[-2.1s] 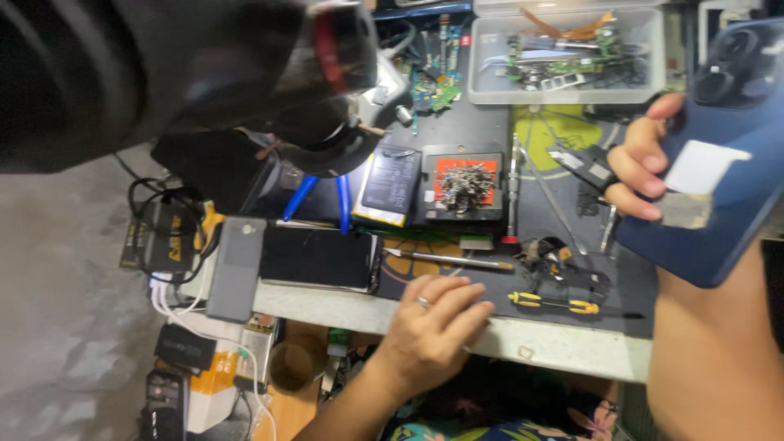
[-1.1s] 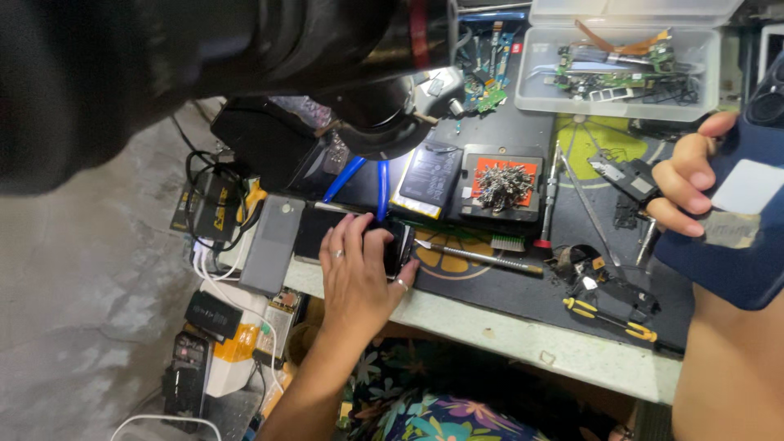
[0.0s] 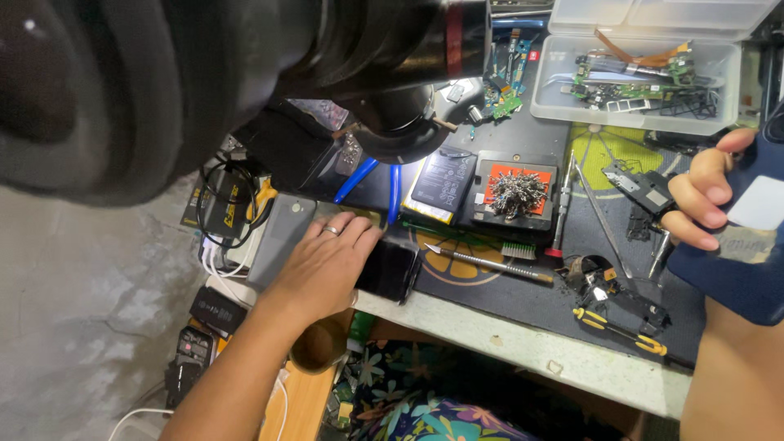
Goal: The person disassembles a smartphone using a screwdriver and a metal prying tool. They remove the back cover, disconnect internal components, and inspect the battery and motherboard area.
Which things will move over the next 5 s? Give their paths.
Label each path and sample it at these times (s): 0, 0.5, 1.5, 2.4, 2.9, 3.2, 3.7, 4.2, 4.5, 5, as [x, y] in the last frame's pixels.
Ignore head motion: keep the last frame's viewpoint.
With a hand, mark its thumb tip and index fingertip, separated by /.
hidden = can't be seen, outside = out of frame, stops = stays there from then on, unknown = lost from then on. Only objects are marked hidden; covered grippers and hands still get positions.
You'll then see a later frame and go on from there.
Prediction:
blue smartphone with stickers: [750, 214] [737, 226] [754, 214] outside outside outside outside outside [681, 281] outside
yellow and black screwdriver: [625, 333] [625, 333] [625, 333] [625, 333] [625, 276] [593, 236] [601, 312] [568, 237] [564, 199] [700, 272]
black smartphone: [368, 262] [359, 271] [363, 263] [354, 245] stops
left hand: [348, 285]/[377, 231] [353, 290]/[372, 239] [357, 293]/[377, 223] [525, 319]/[538, 302] [595, 283]/[600, 263] [574, 255]/[576, 234] [558, 313]/[591, 295] [547, 256]/[570, 238] [546, 239]/[547, 218] [583, 264]/[593, 251]
right hand: [768, 157]/[732, 138] [753, 146]/[722, 153] [778, 155]/[743, 143] outside outside outside outside outside [679, 202]/[594, 222] [758, 213]/[663, 213]

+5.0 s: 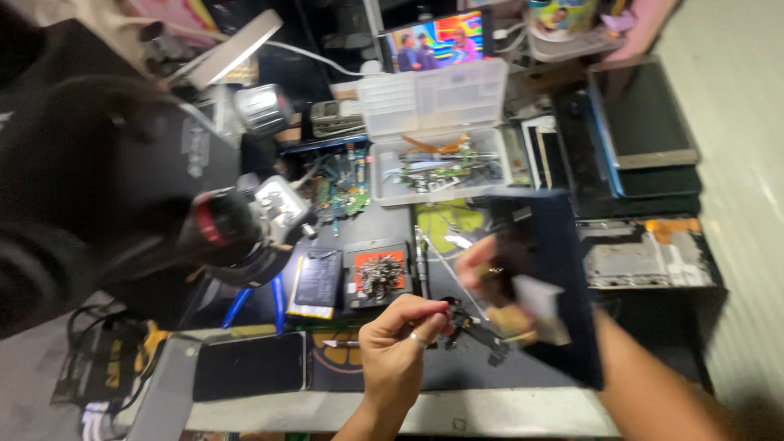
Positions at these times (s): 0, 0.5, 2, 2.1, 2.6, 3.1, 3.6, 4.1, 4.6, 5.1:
blue smartphone with stickers: [545, 284] [637, 221] [616, 289] [626, 319] [609, 376] [536, 253] [536, 259] [548, 260] [556, 258] [558, 260]
yellow and black screwdriver: [505, 300] [604, 215] [554, 283] [567, 295] [524, 347] [430, 373] stops
phone battery with yellow edge: [316, 282] [316, 282] [316, 282] [316, 282] [316, 282] [316, 282] [316, 282] [316, 282] [335, 276] [326, 275]
orange magnetic holder with screws: [379, 274] [379, 274] [379, 274] [379, 274] [379, 274] [379, 274] [379, 274] [379, 274] [376, 247] [368, 267]
left hand: [439, 318]/[442, 306] [463, 340]/[460, 325] [535, 338]/[512, 311] [541, 345]/[517, 316] [508, 370]/[487, 359] [409, 391]/[410, 376] [374, 336]/[362, 324] [365, 318]/[360, 292] [364, 274]/[354, 256] [360, 301]/[352, 293]
right hand: [511, 251]/[469, 264] [626, 189]/[577, 190] [609, 253]/[568, 260] [621, 281]/[587, 285] [588, 361]/[561, 348] [565, 210]/[516, 227] [573, 218]/[501, 225] [589, 216]/[511, 225] [610, 229]/[517, 228] [612, 226]/[517, 230]

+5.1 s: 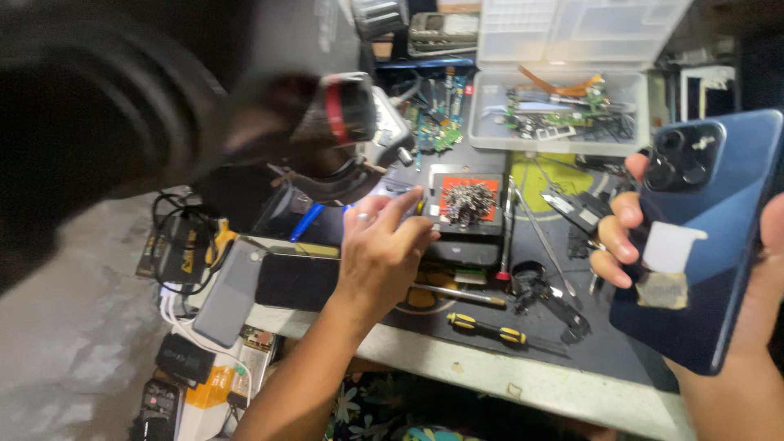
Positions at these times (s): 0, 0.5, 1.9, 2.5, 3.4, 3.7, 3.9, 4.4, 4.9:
blue smartphone with stickers: [692, 239] [676, 239] [693, 237] [686, 242] [696, 238] [690, 237] [687, 233] [684, 256] outside
phone battery with yellow edge: [398, 202] [387, 220] [379, 197] [389, 208] [396, 210] stops
left hand: [430, 236]/[423, 227] [406, 249]/[377, 231] [384, 218]/[355, 199] [399, 229]/[373, 211] [417, 244]/[387, 219] [400, 247]/[366, 225] [287, 235]/[276, 239] [362, 246]/[355, 236] [432, 244]/[429, 224]
right hand: outside/[643, 192] [759, 212]/[633, 197] [781, 185]/[639, 168] [723, 194]/[633, 172] [707, 190]/[638, 161] [695, 185]/[634, 159] [699, 182]/[643, 154] [701, 179]/[654, 155] outside

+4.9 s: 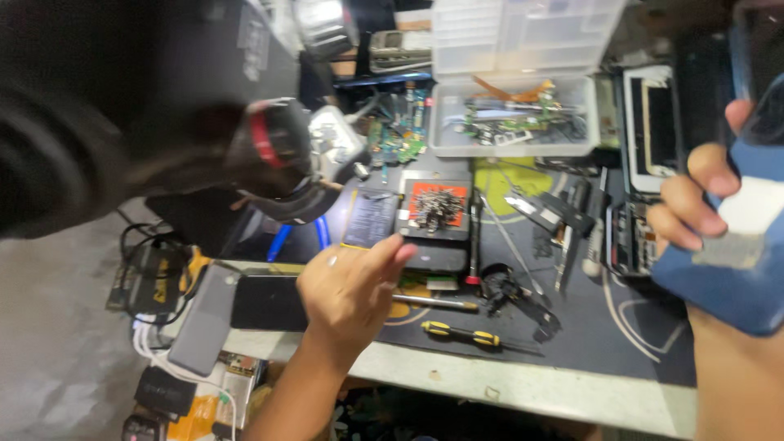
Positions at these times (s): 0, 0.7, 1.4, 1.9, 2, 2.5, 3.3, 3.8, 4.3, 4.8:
blue smartphone with stickers: [740, 202] [755, 226] [684, 211] [639, 205] [633, 206] [640, 193] [669, 177] [723, 174] [725, 189] [689, 234]
thin metal prying tool: [512, 245] [512, 245] [512, 245] [512, 245] [512, 245] [512, 245] [479, 333] [448, 416] [398, 388] [403, 209]
left hand: [406, 257]/[400, 238] [501, 204]/[494, 197] [496, 198]/[491, 197] [479, 191]/[484, 190] [481, 190]/[484, 192] [494, 206]/[497, 203] [542, 257]/[535, 256] [471, 402]/[456, 379] [412, 404]/[403, 382] [436, 248]/[444, 217]
right hand: [773, 170]/[742, 138] [783, 174]/[741, 138] [752, 212]/[699, 175] [650, 207]/[673, 174] [642, 203]/[670, 166] [664, 181]/[702, 159] [692, 159]/[726, 126] [778, 163]/[743, 180] outside/[761, 183] [733, 204]/[726, 200]

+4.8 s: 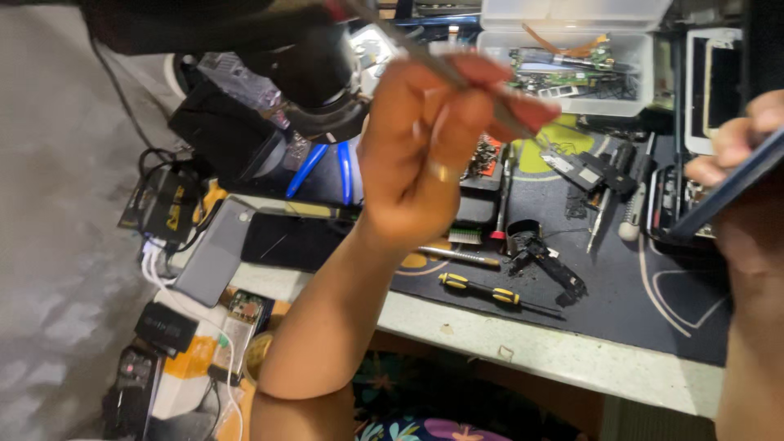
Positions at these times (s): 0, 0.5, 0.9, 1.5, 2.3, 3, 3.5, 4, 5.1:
blue smartphone with stickers: [735, 186] [694, 143] [613, 163] [613, 165] [642, 157] [657, 151] [643, 150] [611, 174] [729, 113]
thin metal prying tool: [441, 67] [461, 90] [479, 124] [488, 132] [485, 167] [550, 245] [528, 257] [488, 195] [478, 190]
left hand: [474, 118]/[488, 81] [517, 134]/[506, 104] [536, 148]/[527, 122] [552, 151]/[528, 128] [560, 167]/[533, 157] [591, 201]/[578, 194] [601, 201]/[582, 194] [572, 181]/[548, 167] [555, 176]/[539, 167]
right hand: outside [710, 142]/[729, 111] [609, 143]/[638, 108] [627, 139]/[645, 110] [640, 146]/[698, 113] [637, 150]/[698, 118] [656, 144]/[652, 116] [638, 143]/[638, 131] [727, 104]/outside

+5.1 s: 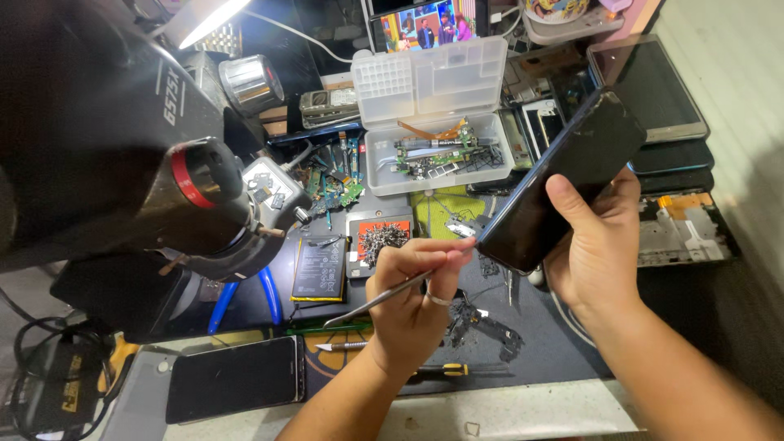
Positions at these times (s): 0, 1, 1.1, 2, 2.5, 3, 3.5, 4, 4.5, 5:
blue smartphone with stickers: [561, 184] [573, 192] [572, 194] [566, 189] [554, 198] [513, 204] [452, 243] [478, 240] stops
thin metal prying tool: [394, 290] [405, 301] [404, 307] [427, 320] [435, 335] [397, 358] [399, 367] [422, 355] [395, 336] [367, 358]
left hand: [454, 264]/[438, 259] [471, 270]/[451, 263] [475, 273]/[456, 269] [485, 279]/[467, 275] [487, 271]/[471, 273] [445, 270]/[421, 287] [440, 280]/[421, 288] [461, 279]/[454, 277] [462, 279]/[437, 274] [435, 297]/[421, 289]
right hand: [556, 180]/[594, 154] [585, 194]/[600, 150] [581, 199]/[602, 148] [561, 194]/[552, 158] [575, 195]/[540, 168] [566, 184]/[481, 184] [499, 215]/[452, 280] [461, 275]/[486, 223] [449, 271]/[475, 232] [445, 265]/[474, 224]

